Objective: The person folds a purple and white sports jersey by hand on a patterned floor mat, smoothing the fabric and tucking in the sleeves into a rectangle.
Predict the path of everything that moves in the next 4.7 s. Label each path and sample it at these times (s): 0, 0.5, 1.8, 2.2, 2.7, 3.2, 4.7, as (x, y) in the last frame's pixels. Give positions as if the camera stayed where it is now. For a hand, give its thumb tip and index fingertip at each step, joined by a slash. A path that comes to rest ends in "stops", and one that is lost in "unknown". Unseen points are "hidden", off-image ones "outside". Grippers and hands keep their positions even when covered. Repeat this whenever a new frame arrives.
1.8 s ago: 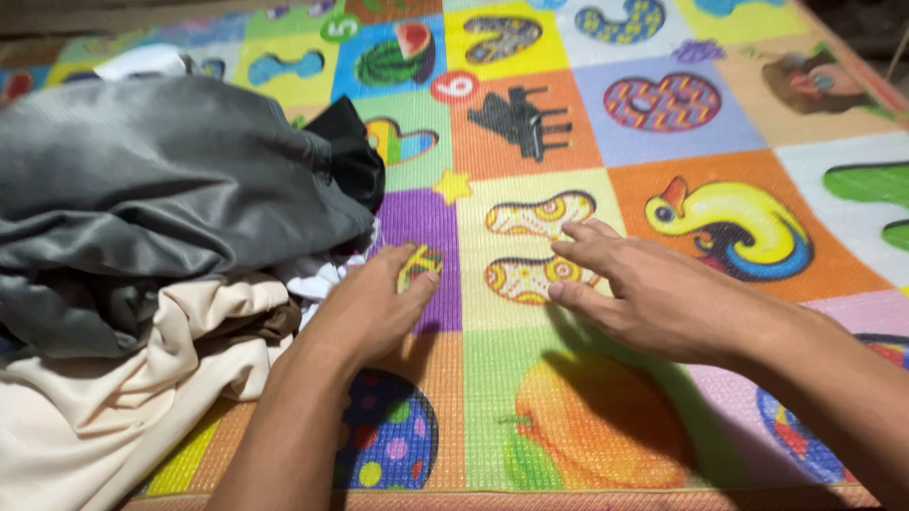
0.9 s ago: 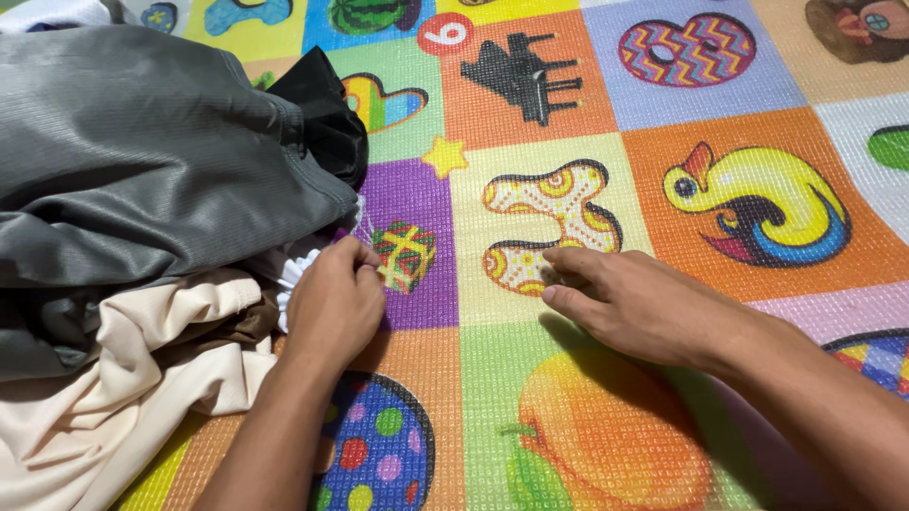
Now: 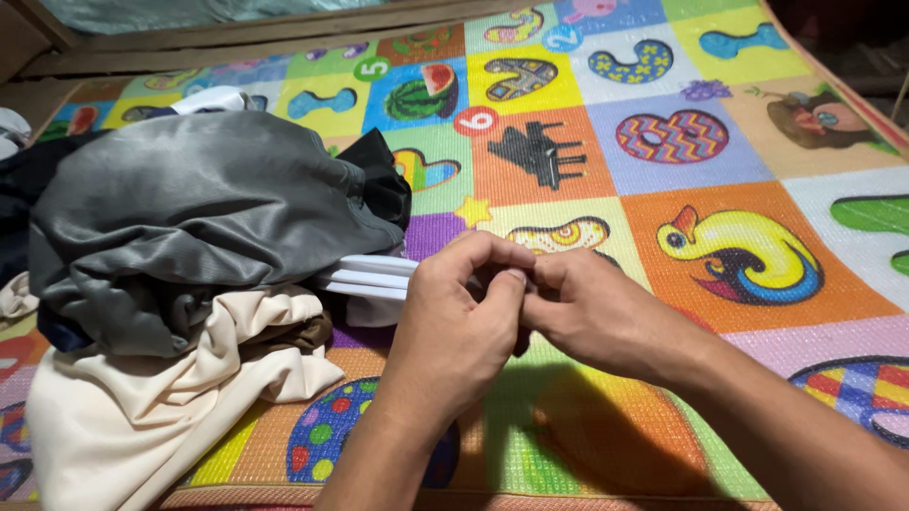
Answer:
purple and white sports jersey: (372, 284) (481, 242) (549, 291) (555, 272) (527, 295) (531, 293) (528, 219)
left hand: (520, 275)/(533, 277) (444, 292)/(416, 225) (483, 296)/(455, 217) (536, 279)/(543, 297) (429, 279)/(410, 239) (374, 260)/(362, 229) (440, 201)/(412, 169)
right hand: (509, 308)/(504, 322) (569, 214)/(546, 241) (619, 276)/(600, 263) (661, 248)/(648, 213) (548, 342)/(589, 216) (539, 345)/(566, 236) (599, 161)/(580, 111)

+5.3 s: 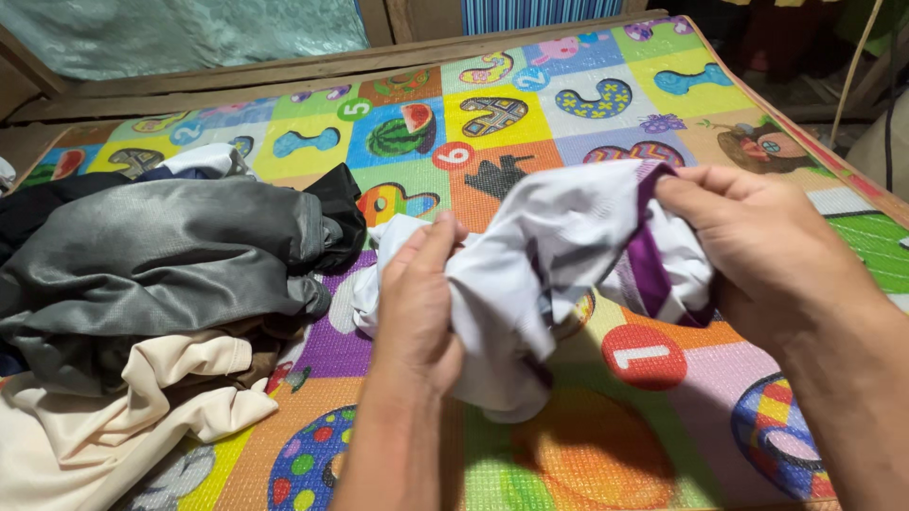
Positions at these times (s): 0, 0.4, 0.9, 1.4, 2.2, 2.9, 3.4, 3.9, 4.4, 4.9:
purple and white sports jersey: (533, 270) (545, 277) (551, 314) (559, 297) (550, 331) (546, 342) (565, 329) (546, 331) stops
left hand: (439, 209)/(459, 227) (577, 267)/(554, 249) (454, 202)/(473, 246) (526, 241)/(497, 226) (556, 230)/(547, 254) (563, 291)/(558, 291) (562, 287)/(543, 277) (496, 242)/(518, 271) (514, 250)/(528, 277) (514, 246)/(528, 272)
right hand: (658, 175)/(644, 190) (632, 166)/(608, 189) (628, 192)/(617, 204) (685, 156)/(654, 191) (614, 199)/(587, 223) (622, 199)/(597, 232) (646, 185)/(611, 203) (611, 217)/(605, 216) (598, 237)/(588, 259) (602, 237)/(592, 261)

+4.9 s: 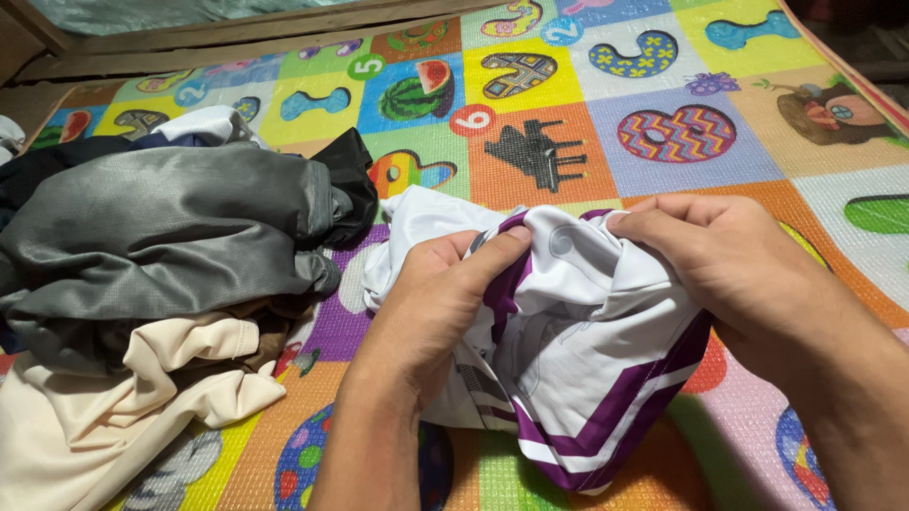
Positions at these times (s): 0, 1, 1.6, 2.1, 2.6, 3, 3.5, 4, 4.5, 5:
purple and white sports jersey: (554, 334) (552, 324) (546, 351) (509, 351) (510, 339) (502, 346) (575, 328) (575, 337) (554, 347) (565, 296)
left hand: (522, 236)/(538, 264) (498, 246)/(506, 267) (468, 248)/(485, 282) (466, 271)/(475, 310) (466, 268)/(474, 305) (476, 226)/(497, 264) (501, 275)/(499, 297) (559, 328)/(532, 323) (563, 215)/(577, 256) (502, 213)/(545, 242)
right hand: (622, 225)/(609, 250) (630, 204)/(612, 228) (615, 242)/(600, 265) (578, 262)/(569, 285) (579, 276)/(576, 305) (589, 250)/(600, 211) (700, 184)/(656, 206) (648, 196)/(622, 230) (573, 246)/(550, 264) (672, 171)/(662, 147)

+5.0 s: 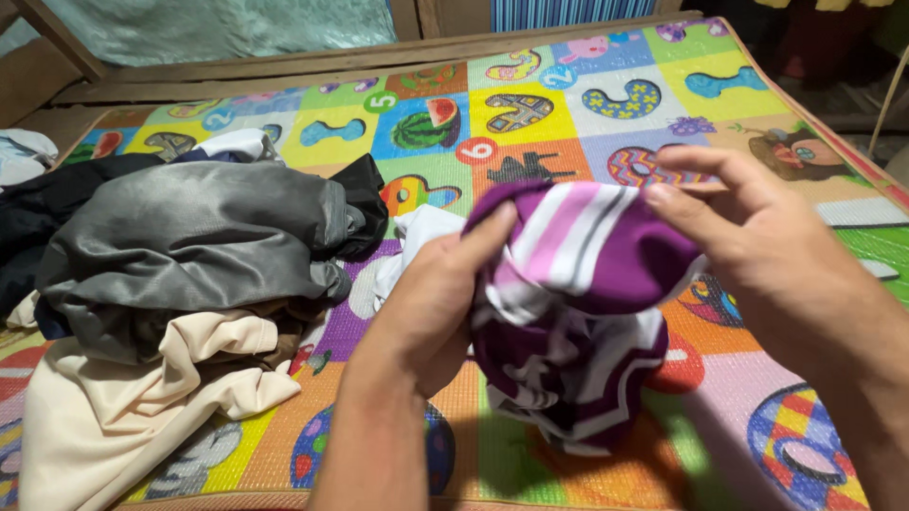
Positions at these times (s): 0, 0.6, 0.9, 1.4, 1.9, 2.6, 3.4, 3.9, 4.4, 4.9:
purple and white sports jersey: (568, 298) (579, 292) (562, 328) (564, 292) (587, 318) (592, 315) (612, 308) (567, 341) (553, 318) (577, 318)
left hand: (517, 223)/(551, 251) (522, 212)/(561, 253) (595, 259)/(596, 282) (515, 240)/(541, 242) (581, 365)/(586, 317) (549, 304)/(553, 293) (563, 291)/(564, 286) (580, 266)/(574, 277) (508, 214)/(539, 232) (500, 279)/(505, 295)
right hand: (658, 195)/(651, 177) (654, 193)/(651, 178) (608, 239)/(610, 284) (648, 212)/(621, 186) (647, 230)/(622, 232) (701, 206)/(669, 213) (731, 176)/(696, 195) (589, 231)/(570, 260) (599, 220)/(577, 216) (676, 186)/(640, 224)

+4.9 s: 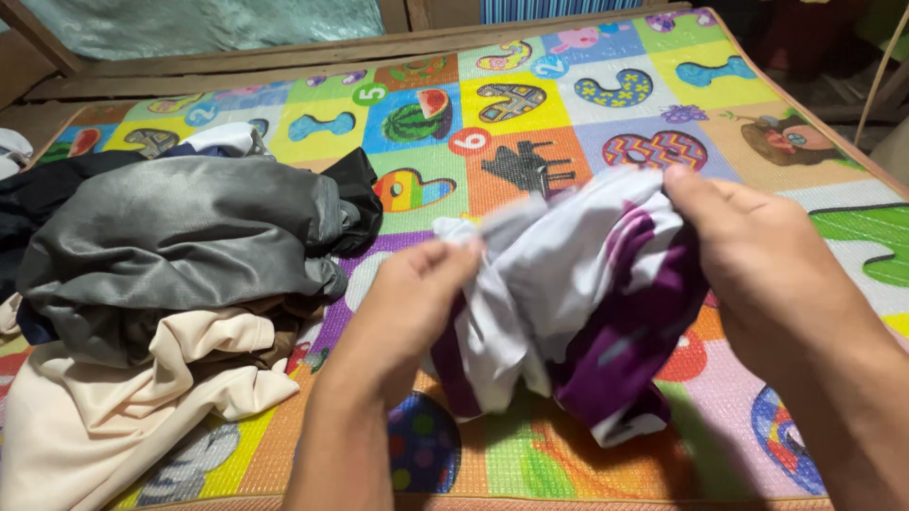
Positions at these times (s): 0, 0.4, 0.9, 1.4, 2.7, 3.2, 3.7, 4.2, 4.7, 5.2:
purple and white sports jersey: (568, 301) (550, 340) (563, 299) (597, 295) (603, 311) (603, 274) (618, 327) (588, 346) (582, 325) (603, 354)
left hand: (489, 263)/(494, 279) (565, 214)/(585, 258) (506, 209)/(540, 210) (492, 299)/(499, 276) (579, 231)/(609, 243) (511, 212)/(528, 226) (547, 359)/(535, 351) (550, 167)/(592, 226) (509, 238)/(559, 258) (567, 328)/(564, 335)
right hand: (670, 161)/(632, 202) (584, 231)/(561, 256) (629, 192)/(618, 172) (713, 142)/(651, 169) (670, 176)/(600, 225) (747, 136)/(697, 138) (742, 137)/(682, 173) (602, 253)/(585, 274) (631, 224)/(625, 222) (656, 201)/(615, 259)

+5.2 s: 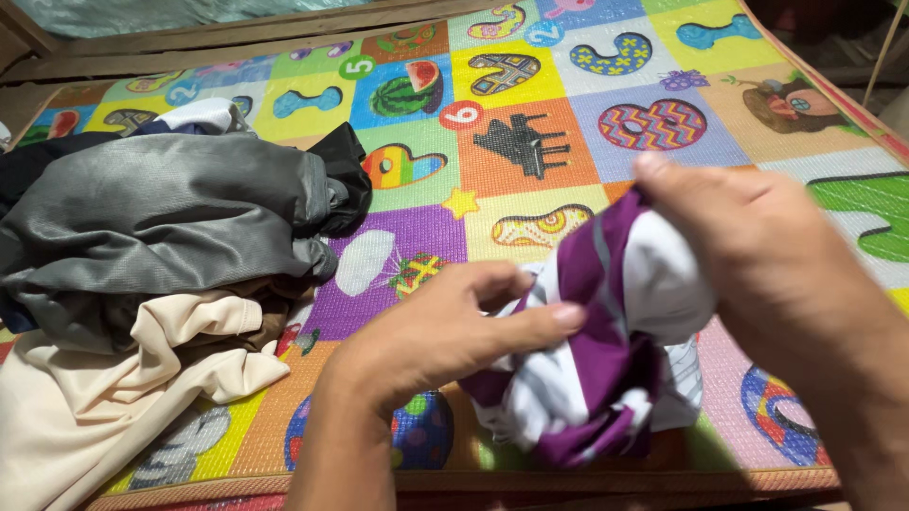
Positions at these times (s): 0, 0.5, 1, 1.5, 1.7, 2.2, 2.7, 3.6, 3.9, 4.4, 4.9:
purple and white sports jersey: (596, 329) (575, 326) (589, 301) (570, 318) (590, 291) (555, 296) (554, 254) (574, 275) (572, 258) (588, 282) (596, 276)
left hand: (560, 304)/(558, 312) (517, 182)/(562, 194) (538, 255)/(552, 247) (599, 264)/(596, 248) (560, 327)/(562, 300) (549, 175)/(581, 215) (519, 171)/(538, 177) (564, 262)/(573, 258) (535, 222)/(551, 228) (551, 295)/(557, 277) (567, 291)/(577, 262)
right hand: (649, 171)/(609, 234) (573, 240)/(558, 249) (660, 157)/(625, 195) (611, 194)/(586, 215) (662, 147)/(635, 182) (604, 192)/(575, 197) (640, 145)/(611, 128) (650, 170)/(599, 188) (693, 130)/(647, 126) (657, 186)/(611, 202) (675, 181)/(614, 163)

